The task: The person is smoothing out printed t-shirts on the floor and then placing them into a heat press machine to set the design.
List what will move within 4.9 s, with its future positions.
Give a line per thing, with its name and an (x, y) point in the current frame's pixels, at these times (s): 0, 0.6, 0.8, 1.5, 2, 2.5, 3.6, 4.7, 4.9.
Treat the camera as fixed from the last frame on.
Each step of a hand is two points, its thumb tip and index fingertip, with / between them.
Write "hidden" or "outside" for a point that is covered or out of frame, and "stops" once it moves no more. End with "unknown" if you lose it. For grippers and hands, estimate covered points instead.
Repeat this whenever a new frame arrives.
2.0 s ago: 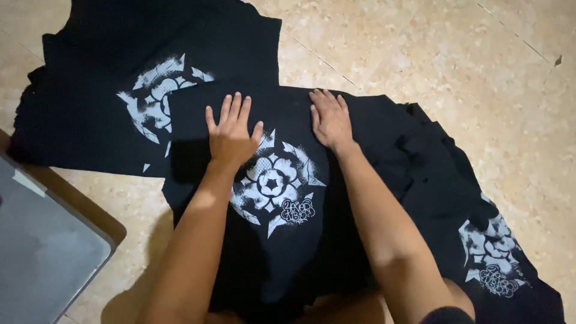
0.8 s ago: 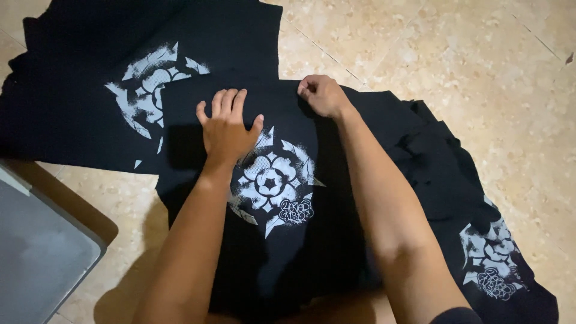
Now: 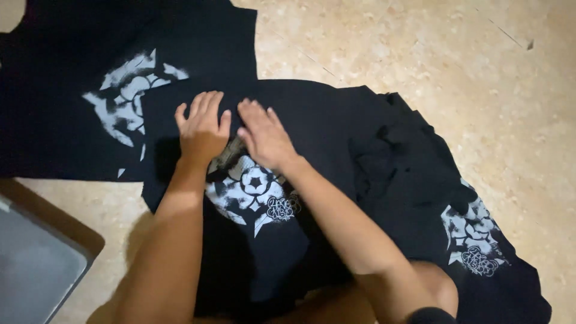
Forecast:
black shirt panel with white flower print: (255, 183) (255, 183) (255, 183) (257, 188) (256, 215) (241, 166) (242, 175) (246, 172) (244, 168)
left hand: (227, 110)/(220, 93) (229, 114)/(221, 92) (235, 115)/(222, 94) (236, 113)/(217, 102) (224, 125)/(206, 122) (185, 25)/(168, 56) (258, 212)/(233, 184) (192, 219)/(159, 228) (183, 209)/(163, 222)
right hand: (240, 130)/(239, 103) (269, 129)/(264, 104) (334, 82)/(338, 57) (275, 101)/(296, 96) (295, 122)/(316, 113) (275, 38)/(307, 67) (277, 191)/(295, 162) (315, 196)/(341, 183) (325, 175)/(340, 179)

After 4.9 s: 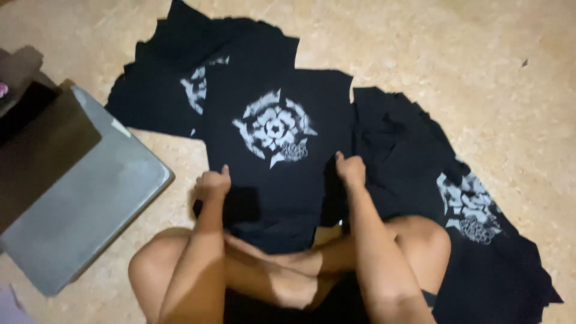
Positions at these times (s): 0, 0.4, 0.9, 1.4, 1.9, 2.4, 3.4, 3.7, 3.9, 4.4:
black shirt panel with white flower print: (275, 144) (271, 140) (275, 123) (274, 130) stops
left hand: (226, 166)/(211, 175) (207, 142)/(199, 151) (205, 139)/(186, 142) (238, 149)/(258, 143) (261, 177)/(266, 162) (301, 198)/(309, 212) (276, 193)/(266, 191) (257, 128)/(249, 107) (247, 128)/(233, 111) (254, 90)/(239, 70)
right hand: (338, 154)/(351, 161) (328, 153)/(340, 164) (351, 113)/(352, 127) (349, 136)/(347, 148) (294, 198)/(296, 154) (296, 185)/(286, 163) (294, 147)/(296, 139) (285, 130)/(295, 115) (323, 133)/(335, 118) (298, 93)/(308, 76)

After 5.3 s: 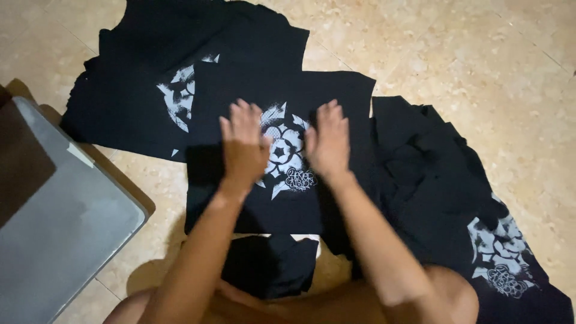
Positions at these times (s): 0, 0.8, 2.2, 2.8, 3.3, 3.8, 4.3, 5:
plain black shirt panel: (270, 265) (270, 265) (339, 259) (313, 262) (324, 304) (286, 242) (316, 300) (279, 231)
left hand: (268, 133)/(257, 105) (257, 177)/(245, 155) (330, 232)/(319, 211) (281, 217)/(295, 219) (320, 255)/(333, 269) (90, 181)/(125, 169) (361, 305)/(366, 256) outside
right hand: (309, 128)/(320, 106) (319, 166)/(335, 148) (420, 261)/(405, 221) (384, 247)/(387, 248) (370, 279)/(367, 268) (421, 186)/(422, 171) (343, 244)/(344, 249) (440, 158)/(431, 150)

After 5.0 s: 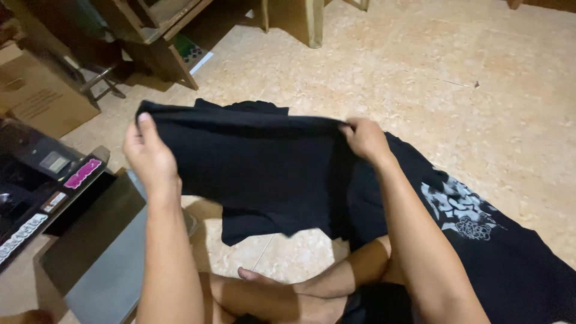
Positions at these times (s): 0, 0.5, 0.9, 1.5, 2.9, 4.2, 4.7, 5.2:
plain black shirt panel: (265, 171) (317, 184) (310, 189) (294, 153) (286, 212) (364, 146) (374, 143) (281, 182)
left hand: (144, 114)/(156, 114) (298, 166)/(279, 134) (274, 169)/(269, 167) (263, 185)/(266, 183) (265, 186)/(266, 182) (375, 210)/(367, 217) (351, 191)/(347, 205) (250, 232)/(251, 238)
right hand: (342, 128)/(342, 129) (296, 138)/(293, 136) (332, 131)/(329, 130) (328, 45)/(320, 37) (272, 177)/(268, 174) (380, 63)/(370, 54) (347, 48)/(337, 48) (257, 131)/(255, 119)

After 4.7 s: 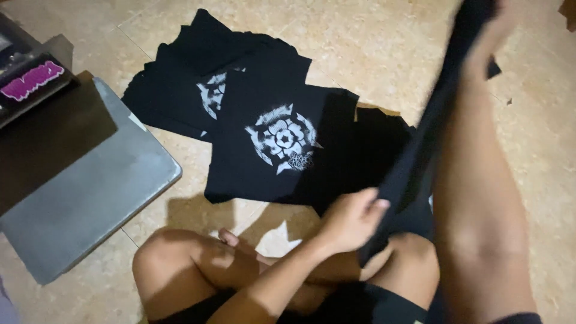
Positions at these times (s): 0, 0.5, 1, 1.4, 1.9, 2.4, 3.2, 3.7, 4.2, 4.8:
plain black shirt panel: (419, 148) (281, 149) (288, 149) (286, 141) (285, 139) (284, 139) (291, 141) (292, 146) (292, 147) (287, 149)
left hand: (385, 203)/(374, 216) (234, 195)/(233, 202) (215, 207)/(210, 203) (289, 182)/(280, 184) (307, 213)/(306, 207) (318, 214)/(311, 210) (358, 204)/(349, 215) (237, 134)/(229, 126) (235, 127)/(223, 122) (221, 130)/(217, 124)
right hand: (435, 15)/(420, 10) (268, 80)/(269, 64) (236, 98)/(235, 84) (355, 139)/(352, 141) (348, 99)/(348, 109) (347, 90)/(349, 92) (351, 92)/(359, 82) (249, 189)/(257, 182) (240, 188)/(244, 186) (243, 197)/(245, 195)

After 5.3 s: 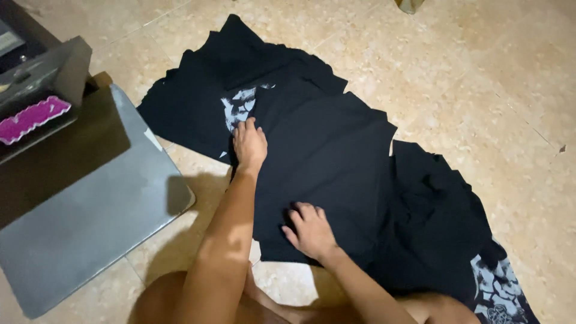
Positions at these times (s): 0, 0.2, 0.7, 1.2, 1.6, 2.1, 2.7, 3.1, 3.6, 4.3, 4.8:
left hand: (259, 128)/(254, 121) (261, 114)/(253, 115) (254, 112)/(250, 102) (257, 109)/(251, 90) (258, 100)/(248, 104) (262, 95)/(256, 99) (268, 89)/(264, 89) (254, 163)/(250, 164) (251, 210)/(240, 210) (249, 215)/(232, 202) (283, 182)/(276, 159)
right hand: (284, 229)/(290, 214) (300, 246)/(304, 232) (299, 248)/(305, 246) (287, 254)/(293, 248) (381, 132)/(383, 138) (386, 119)/(388, 123) (392, 117)/(394, 116) (323, 151)/(328, 139) (274, 243)/(274, 214) (255, 271)/(258, 261) (285, 209)/(287, 210)

